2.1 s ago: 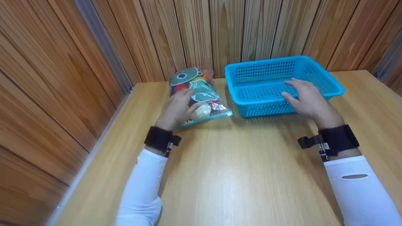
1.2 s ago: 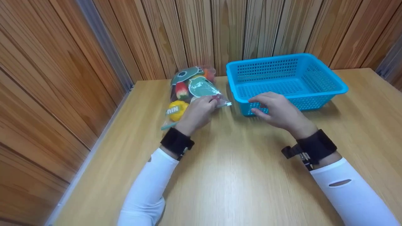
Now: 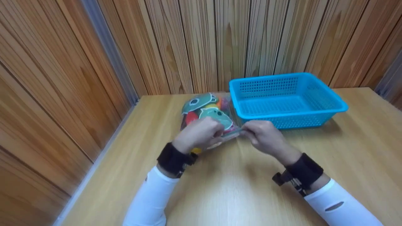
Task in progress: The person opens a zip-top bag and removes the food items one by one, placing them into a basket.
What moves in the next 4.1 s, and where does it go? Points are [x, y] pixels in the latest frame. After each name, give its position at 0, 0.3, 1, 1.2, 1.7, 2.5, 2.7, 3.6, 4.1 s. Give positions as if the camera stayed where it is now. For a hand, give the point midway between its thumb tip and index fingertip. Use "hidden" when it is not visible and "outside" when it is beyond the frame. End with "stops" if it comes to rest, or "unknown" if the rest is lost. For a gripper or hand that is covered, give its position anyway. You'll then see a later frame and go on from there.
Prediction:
clear zip-top bag with green print: [207, 119] [210, 118] [212, 117] [211, 125] [213, 124] [216, 123] [216, 124] [217, 127] hidden
white toy cauliflower: hidden [217, 130] [215, 126] [220, 136] [221, 135] [224, 144] [224, 146] [227, 153] hidden
yellow toy pumpkin: [196, 149] [196, 145] [194, 132] [199, 147] [201, 147] [206, 148] stops
toy strawberry: [191, 118] [193, 116] [197, 111] hidden hidden hidden hidden hidden hidden
red toy bell pepper: hidden hidden [232, 125] [235, 132] [235, 131] [222, 133] stops
left hand: [227, 139] [209, 136] [182, 133] [203, 137] [210, 132] [218, 124] [219, 126] [224, 130] unknown
right hand: [243, 132] [252, 122] [257, 119] [253, 122] [253, 125] [227, 151] [228, 151] [228, 155] unknown

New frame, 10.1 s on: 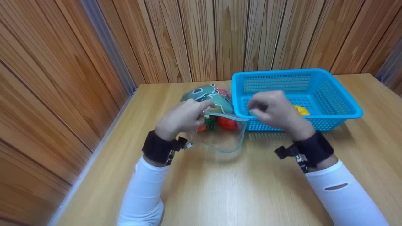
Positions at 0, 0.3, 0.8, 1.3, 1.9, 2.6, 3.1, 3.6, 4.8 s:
toy strawberry: hidden hidden hidden hidden hidden [211, 130] [238, 98] [247, 112] [249, 114]
right hand: [254, 110] [219, 137] [211, 137] [210, 139] [211, 138] [218, 131] [252, 96] [251, 111] [221, 127]

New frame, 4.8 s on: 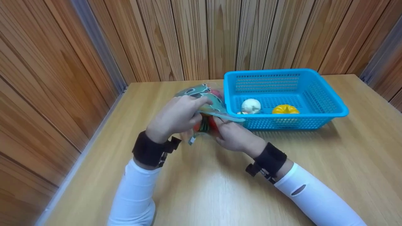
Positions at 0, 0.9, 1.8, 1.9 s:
red toy bell pepper: [215, 125] [214, 128] [214, 135] hidden
right hand: [213, 126] [213, 126] [213, 139] unknown

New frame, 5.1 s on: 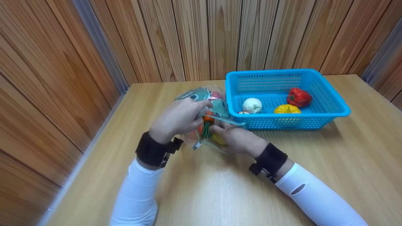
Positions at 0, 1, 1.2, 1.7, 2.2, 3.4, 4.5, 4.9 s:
yellow-green toy pear: [219, 136] [243, 96] [246, 95] [245, 100] stops
orange toy carrot: [209, 117] [209, 117] [209, 117] [209, 117] [209, 117] [210, 121] [212, 120] [236, 112]
right hand: [215, 140] [240, 95] [247, 94] [246, 102] [215, 140] [216, 141] [222, 132] [250, 115]

